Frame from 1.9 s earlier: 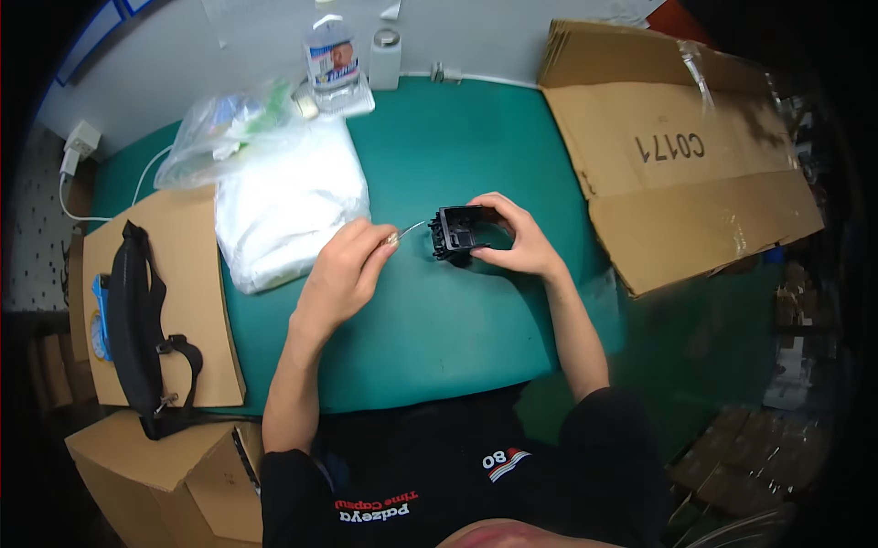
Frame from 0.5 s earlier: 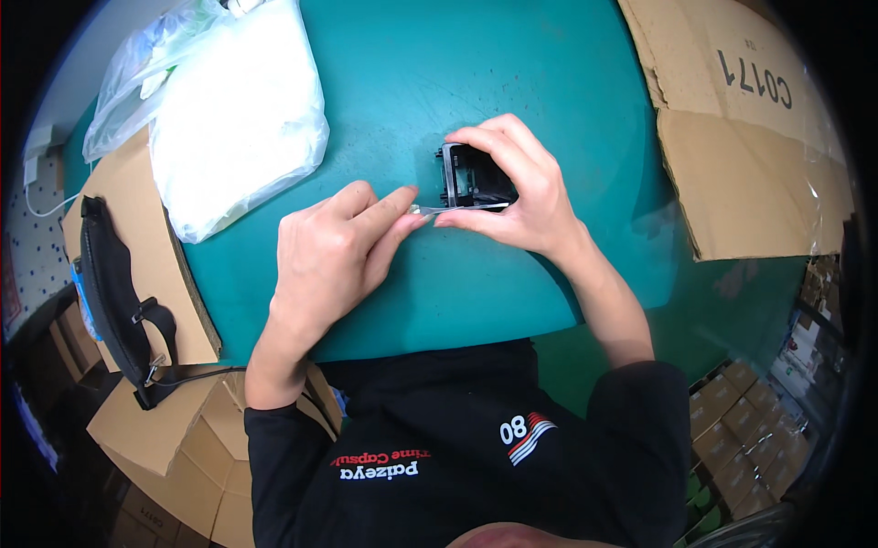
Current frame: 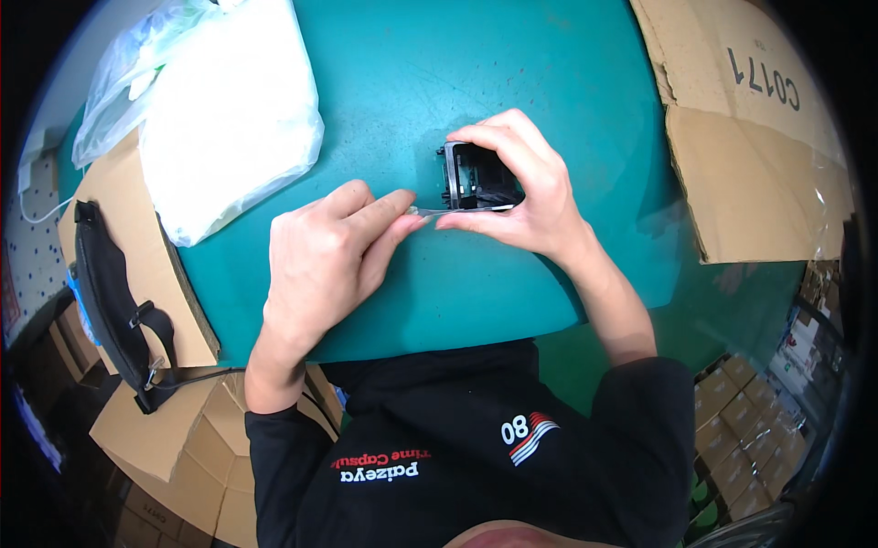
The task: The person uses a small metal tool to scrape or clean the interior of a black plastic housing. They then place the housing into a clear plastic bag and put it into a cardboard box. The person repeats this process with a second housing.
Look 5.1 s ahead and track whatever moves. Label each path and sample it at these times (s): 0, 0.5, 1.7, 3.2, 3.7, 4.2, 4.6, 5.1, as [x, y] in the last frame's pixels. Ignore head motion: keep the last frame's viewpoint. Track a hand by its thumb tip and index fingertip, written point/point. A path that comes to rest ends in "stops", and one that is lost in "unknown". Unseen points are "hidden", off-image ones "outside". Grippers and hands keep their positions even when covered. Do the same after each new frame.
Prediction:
black plastic housing: [480, 177] [477, 174] [479, 175] [462, 207] [471, 228] [472, 237] [471, 234] [478, 218]
small knife with red taped handle: [420, 211] [422, 211] [404, 173] [428, 162] [442, 188] [445, 199] [446, 205] [415, 216]
left hand: [407, 218]/[405, 198] [413, 218]/[408, 198] [387, 180]/[390, 161] [407, 175]/[421, 153] [418, 195]/[436, 171] [419, 210]/[436, 183] [416, 212]/[438, 185] [431, 219]/[431, 192]
right hand: [441, 216]/[455, 141] [438, 215]/[453, 141] [439, 213]/[466, 135] [485, 235]/[462, 141] [521, 248]/[457, 158] [525, 258]/[453, 169] [532, 250]/[455, 162] [455, 274]/[463, 164]

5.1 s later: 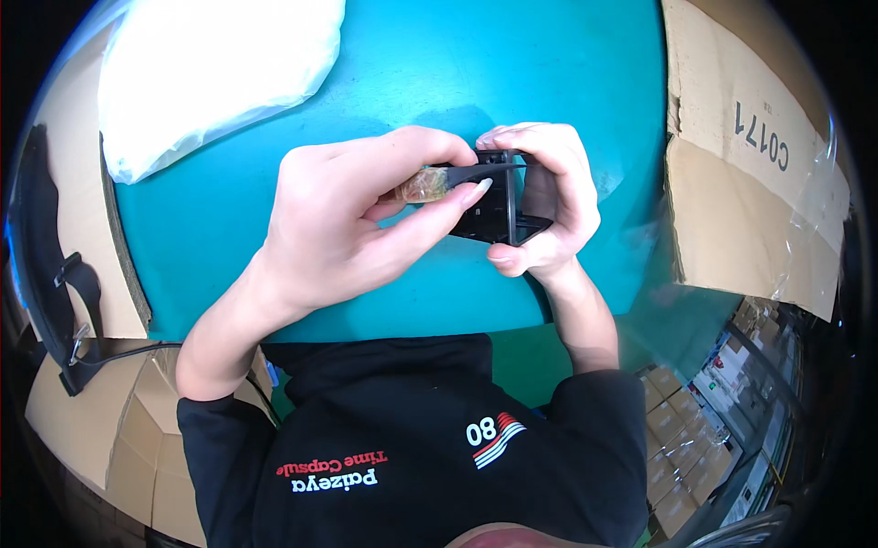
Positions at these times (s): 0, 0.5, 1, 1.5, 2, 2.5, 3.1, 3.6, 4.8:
black plastic housing: [502, 200] [491, 201] [493, 203] [535, 185] [502, 210] [497, 205] [532, 181] [508, 183] [545, 183]
small knife with red taped handle: [436, 182] [433, 180] [434, 176] [414, 177] [447, 196] [444, 193] [468, 183] [458, 188] [474, 190]
left hand: [452, 190]/[466, 159] [447, 177]/[458, 163] [458, 177]/[465, 164] [431, 175]/[437, 163] [456, 191]/[476, 167] [451, 181]/[464, 167] [426, 193]/[436, 180] [415, 204]/[421, 187] [437, 203]/[456, 156]
right hand: [461, 257]/[498, 137] [450, 252]/[489, 140] [449, 258]/[492, 142] [548, 288]/[564, 130] [458, 273]/[501, 139] [448, 267]/[490, 140] [532, 292]/[571, 139] [484, 287]/[541, 153] [506, 280]/[581, 164]

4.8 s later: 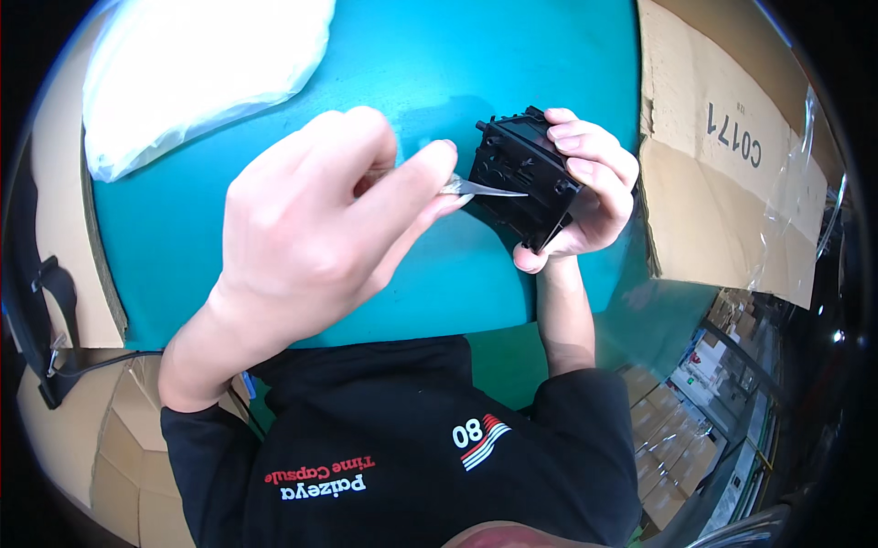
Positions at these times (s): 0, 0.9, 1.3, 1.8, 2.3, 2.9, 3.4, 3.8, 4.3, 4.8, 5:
black plastic housing: [525, 179] [510, 164] [499, 168] [498, 176] [496, 176] [479, 187] [521, 217] [507, 226] stops
small knife with red taped handle: [457, 186] [455, 184] [452, 187] [451, 197] [453, 194] [407, 218] [386, 250] [407, 264] [398, 265] stops
left hand: [419, 201]/[440, 153] [420, 193]/[452, 146] [415, 195]/[443, 153] [416, 200]/[437, 164] [424, 199]/[435, 162] [436, 233]/[456, 119] [423, 243]/[462, 181] [417, 240]/[458, 199] [415, 244]/[451, 191] [419, 246]/[438, 194] [419, 247]/[442, 206]
right hand: [489, 276]/[561, 160] [589, 118]/[467, 103] [579, 117]/[455, 108] [577, 113]/[439, 111] [581, 116]/[444, 108] [432, 235]/[510, 106] [485, 260]/[557, 145] [470, 283]/[549, 158] stops

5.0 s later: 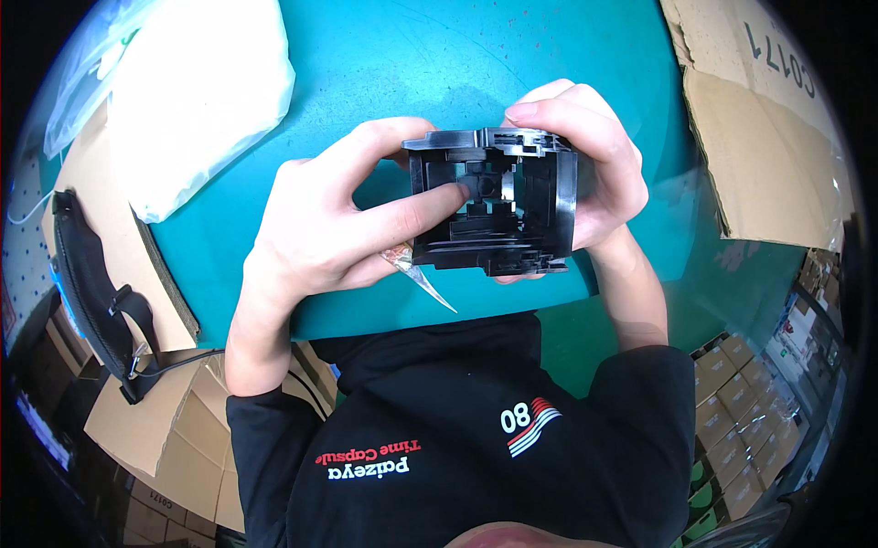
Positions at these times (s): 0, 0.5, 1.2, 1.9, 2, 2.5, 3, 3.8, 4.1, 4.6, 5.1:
black plastic housing: [492, 200] [491, 202] [491, 196] [496, 203] [499, 205] [491, 203] [500, 52] [505, 41] stops
small knife with red taped handle: [402, 259] [400, 257] [401, 247] [384, 265] [382, 269] [356, 215] [334, 169] [268, 165] stops
clear plastic bag: hidden hidden hidden hidden hidden hidden hidden hidden [438, 221] [462, 127] [333, 189]
left hand: [426, 232]/[443, 186] [425, 225]/[445, 183] [422, 219]/[437, 162] [437, 236]/[439, 180] [440, 238]/[440, 182] [420, 212]/[445, 165] [391, 170]/[353, 107] [263, 97]/[251, 86] [451, 233]/[447, 189] [396, 162]/[413, 139] [403, 178]/[368, 176]
right hand: [473, 263]/[517, 112] [474, 274]/[519, 110] [470, 244]/[518, 111] [473, 243]/[526, 111] [476, 233]/[530, 112] [475, 232]/[517, 114] [507, 88]/[541, 11] [524, 113]/[597, 39] [426, 245]/[413, 160] [533, 89]/[505, 94] [422, 261]/[450, 180]

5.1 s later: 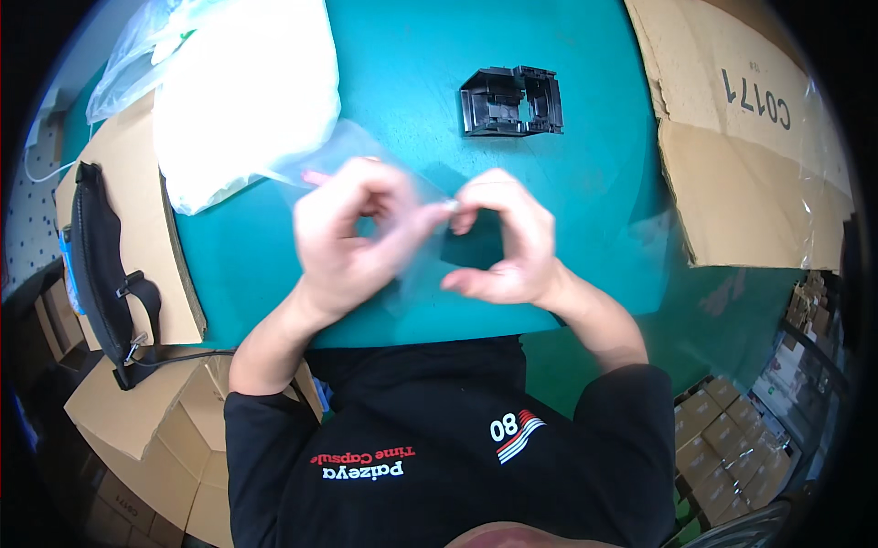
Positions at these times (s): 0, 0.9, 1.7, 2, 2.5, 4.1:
clear plastic bag: [370, 205] [426, 189] [434, 212] [436, 206] [449, 202] [445, 184]
left hand: [426, 204]/[400, 198] [418, 203]/[415, 200] [436, 209]/[425, 198] [432, 197]/[415, 203] [433, 189]/[432, 170] [430, 190]/[409, 93]
right hand: [433, 274]/[462, 210] [465, 193]/[472, 177] [460, 201]/[482, 205] [460, 206]/[464, 191] [456, 201]/[481, 204] [521, 164]/[511, 143]

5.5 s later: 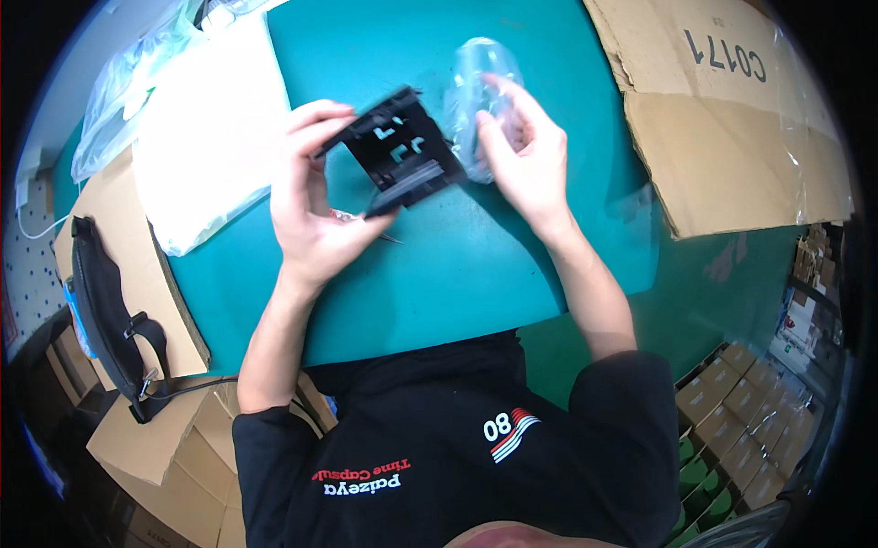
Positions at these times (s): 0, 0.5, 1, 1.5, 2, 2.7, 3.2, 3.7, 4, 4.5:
black plastic housing: [395, 151] [413, 171] [408, 185] [387, 151] [393, 145] [444, 120] [465, 108] [390, 140] [416, 163] [392, 172]
clear plastic bag: [484, 107] [418, 105] [425, 123] [402, 139] [403, 128] [440, 111] [460, 111] [416, 145] [431, 167] [408, 166]
left hand: [401, 195]/[359, 121] [406, 204]/[384, 140] [391, 202]/[386, 155] [393, 192]/[366, 148] [420, 195]/[359, 129] [390, 186]/[377, 140] [422, 227]/[410, 169] [357, 189]/[340, 134] [346, 179]/[356, 172] [323, 177]/[316, 140]
right hand: [477, 119]/[480, 86] [452, 143]/[438, 117] [453, 149]/[441, 117] [427, 200]/[435, 192] [401, 219]/[400, 170] [456, 137]/[467, 139] [476, 125]/[490, 140] [496, 135]/[478, 113] [524, 164]/[500, 147] [443, 188]/[425, 149]

